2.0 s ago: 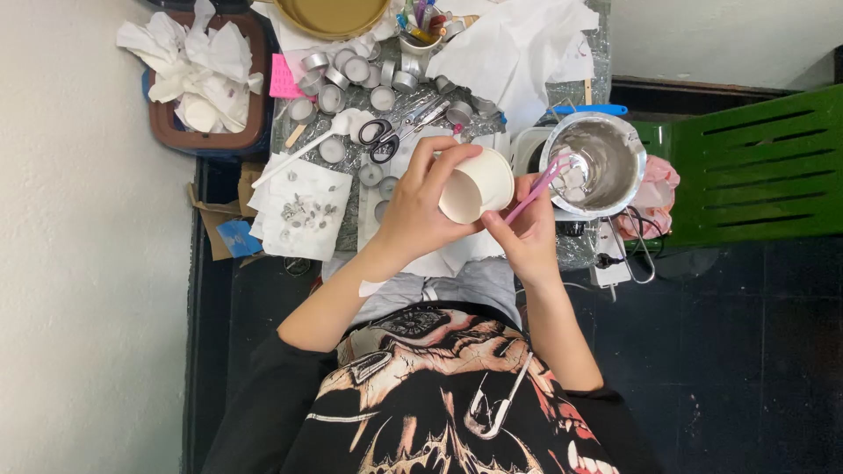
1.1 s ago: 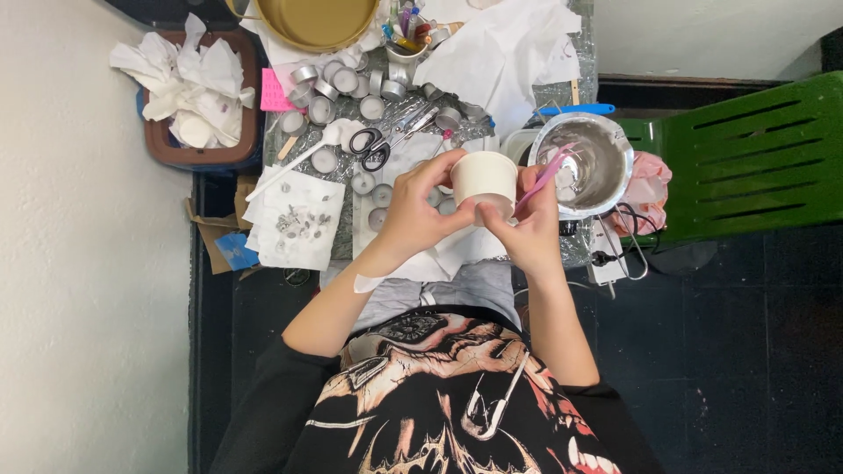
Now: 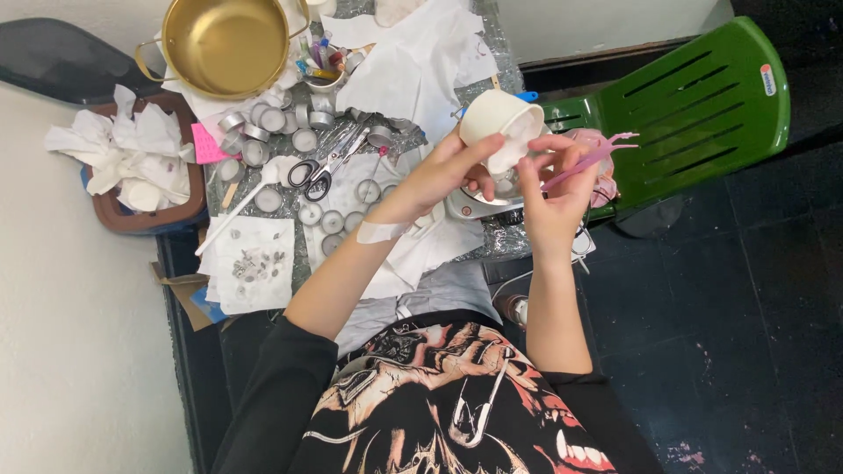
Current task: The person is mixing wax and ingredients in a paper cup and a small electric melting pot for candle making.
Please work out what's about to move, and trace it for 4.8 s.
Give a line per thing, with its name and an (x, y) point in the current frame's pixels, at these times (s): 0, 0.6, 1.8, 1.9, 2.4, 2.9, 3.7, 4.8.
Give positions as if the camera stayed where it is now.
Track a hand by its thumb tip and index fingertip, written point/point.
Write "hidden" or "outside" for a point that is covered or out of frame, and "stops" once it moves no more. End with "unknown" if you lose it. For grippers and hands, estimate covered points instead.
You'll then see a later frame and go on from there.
white paper cup of wax: (501, 125) (507, 142) (502, 152) (488, 145) (399, 162) (377, 190) (382, 196) (415, 195)
pink tweezers: (586, 162) (568, 130) (564, 131) (588, 122) (554, 167) (558, 161) (552, 147) hidden
left hand: (493, 138)/(504, 135) (485, 136)/(492, 129) (511, 190)/(502, 112) (498, 178)/(484, 106) (427, 185)/(386, 128) (408, 209)/(366, 160) (410, 216)/(368, 168) (442, 214)/(400, 161)
right hand: (522, 161)/(557, 163) (524, 153)/(539, 142) (542, 149)/(529, 143) (576, 138)/(556, 144) (547, 169)/(558, 162) (545, 159)/(570, 164) (528, 148)/(530, 141) (529, 158)/(523, 127)

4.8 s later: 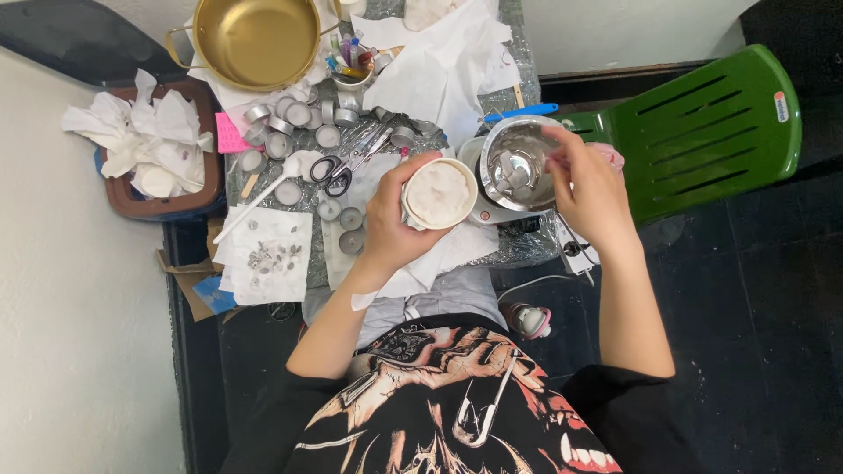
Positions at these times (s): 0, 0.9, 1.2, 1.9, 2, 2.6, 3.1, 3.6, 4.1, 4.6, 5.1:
white paper cup of wax: (439, 194) (464, 221) (469, 221) (467, 223) (469, 223) (463, 215) (464, 215) (453, 224) (308, 204) (269, 235) (302, 232)
pink tweezers: hidden hidden hidden hidden hidden hidden hidden hidden (413, 218) (389, 155) hidden
left hand: (463, 214)/(427, 158) (480, 244)/(457, 186) (482, 237)/(464, 189) (480, 241)/(463, 168) (479, 242)/(464, 171) (472, 237)/(445, 169) (477, 243)/(461, 183) (464, 256)/(451, 191) (352, 214)/(293, 179) (311, 236)/(251, 213) (337, 238)/(285, 211)
right hand: (551, 165)/(548, 134) (502, 216)/(481, 207) (500, 211)/(484, 209) (491, 217)/(491, 213) (491, 218)/(492, 212) (485, 214)/(490, 208) (498, 215)/(482, 204) (474, 222)/(475, 219) (418, 227)/(408, 205) (388, 157)/(391, 143) (367, 169)/(363, 163)

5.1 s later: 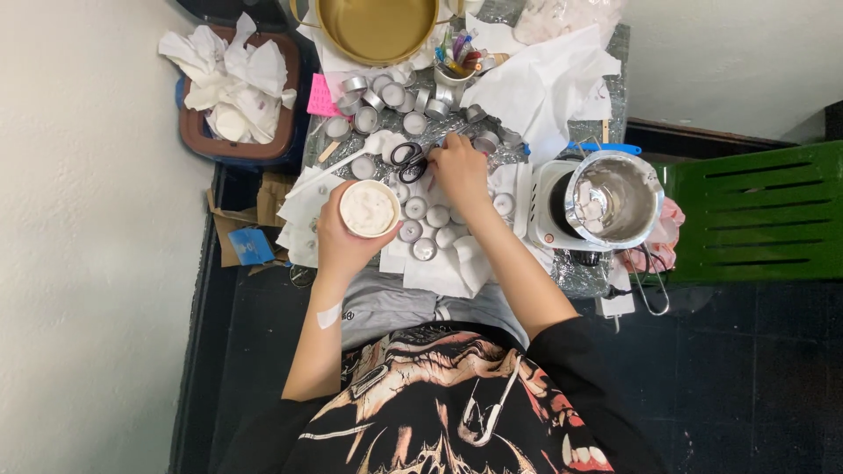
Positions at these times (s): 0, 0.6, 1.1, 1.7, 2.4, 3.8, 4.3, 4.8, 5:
white paper cup of wax: (369, 209) (400, 203) (393, 201) (396, 201) (396, 199) (397, 198) (405, 198) (465, 221) (475, 226)
thin metal spatula: hidden hidden hidden hidden hidden (444, 128) (458, 114) (530, 230) (544, 237)
left hand: (398, 224)/(359, 185) (428, 222)/(392, 173) (424, 217)/(385, 173) (424, 220)/(388, 174) (424, 217)/(387, 173) (423, 216)/(387, 171) (430, 213)/(402, 166) (477, 238)/(462, 187) (504, 250)/(467, 189)
right hand: (434, 165)/(432, 159) (445, 159)/(442, 159) (452, 153)/(446, 139) (466, 147)/(458, 144) (469, 147)/(462, 145) (454, 149)/(452, 143) (481, 131)/(478, 125) (566, 226)/(523, 232) (602, 238)/(589, 245)

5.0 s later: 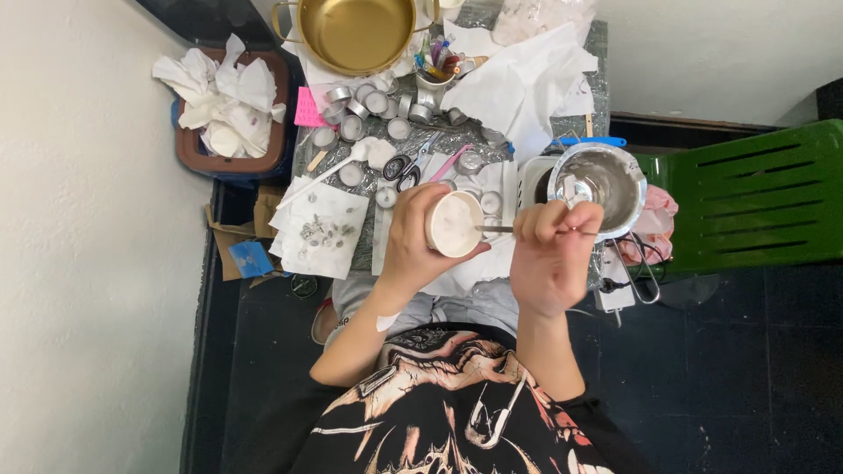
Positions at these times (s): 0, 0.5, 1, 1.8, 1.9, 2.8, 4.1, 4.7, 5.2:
white paper cup of wax: (454, 224) (468, 238) (472, 242) (476, 263) (479, 263) (487, 262) (498, 258) (505, 255) (502, 261)
thin metal spatula: (520, 229) (485, 249) (475, 249) (506, 238) (508, 244) (516, 261) (507, 253) (518, 258) (516, 267)
left hand: (486, 246)/(443, 188) (487, 241)/(461, 205) (488, 246)/(466, 214) (503, 275)/(478, 231) (503, 277)/(481, 230) (502, 276)/(494, 226) (501, 269)/(500, 222) (516, 263)/(503, 217) (520, 272)/(502, 225)
right hand: (575, 226)/(564, 234) (538, 301)/(528, 309) (518, 315)/(497, 305) (613, 212)/(568, 254) (617, 211)/(572, 254) (635, 258)/(584, 297) (550, 326)/(518, 309) (543, 359)/(519, 316) (538, 383)/(518, 331)

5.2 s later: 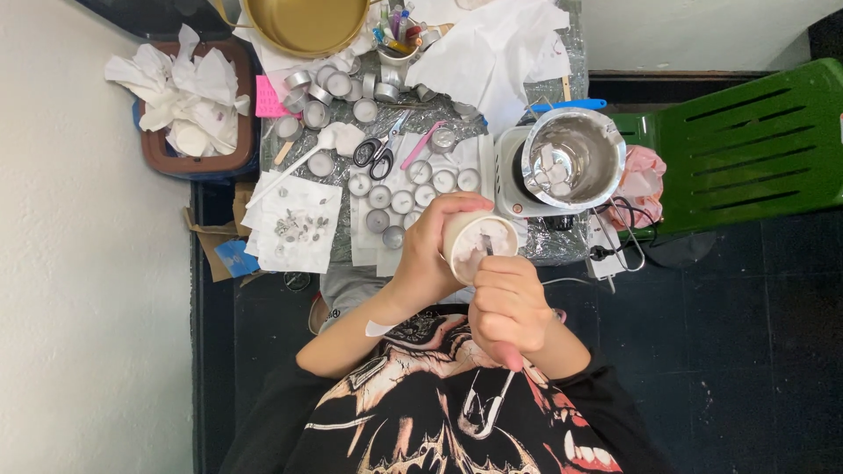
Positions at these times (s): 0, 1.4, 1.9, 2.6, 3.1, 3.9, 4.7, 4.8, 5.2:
white paper cup of wax: (478, 244) (479, 253) (466, 263) (471, 243) (516, 201) (549, 181) (537, 211) (544, 213) (523, 186)
thin metal spatula: (489, 250) (513, 237) (505, 240) (482, 248) (569, 226) (572, 214) (589, 216) (592, 216) (635, 218)
left hand: (499, 253)/(474, 206) (492, 274)/(478, 221) (475, 281)/(463, 227) (477, 260)/(467, 206) (526, 233)/(523, 164) (554, 216)/(552, 150) (537, 252)/(559, 185) (541, 254)/(566, 190) (536, 230)/(539, 156)
right hand: (515, 371)/(498, 316) (649, 246)/(581, 258) (633, 220)/(573, 249) (476, 351)/(487, 312) (597, 248)/(587, 245) (573, 219)/(580, 224) (588, 222)/(591, 225) (589, 222)/(592, 226) (622, 226)/(623, 228)

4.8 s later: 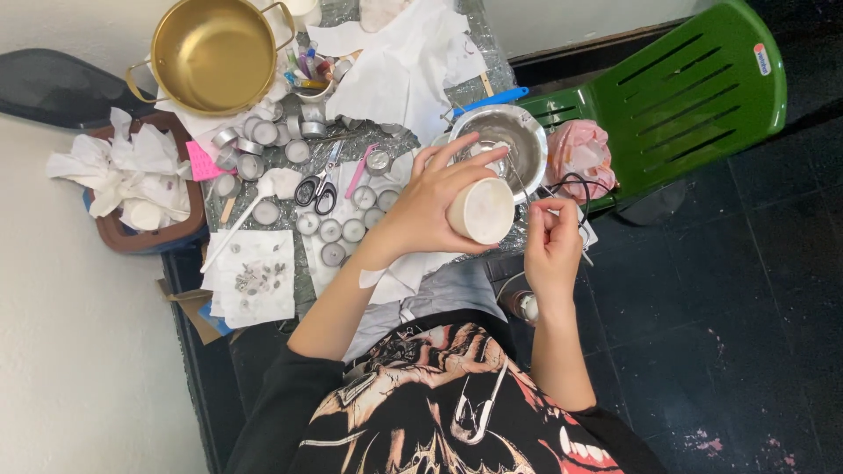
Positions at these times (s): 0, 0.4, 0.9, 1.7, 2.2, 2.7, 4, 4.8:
white paper cup of wax: (481, 211) (451, 191) (389, 217) (406, 240) (419, 248) (417, 243) (399, 197) (395, 237)
thin metal spatula: (533, 201) (575, 194) (544, 191) (465, 237) (468, 246) (453, 256) hidden hidden
left hand: (488, 250)/(494, 185) (475, 230)/(457, 159) (414, 239)/(369, 183) (425, 250)/(391, 204) (430, 249)/(412, 215) (424, 247)/(409, 210) (414, 207)/(415, 186) (391, 268)/(406, 209)
right hand: (532, 208)/(536, 210) (565, 204)/(566, 206) (563, 198)/(567, 193) (489, 240)/(487, 232) (475, 250)/(475, 244) (463, 265)/(465, 259) (429, 225)/(428, 225) (419, 246)/(423, 243)

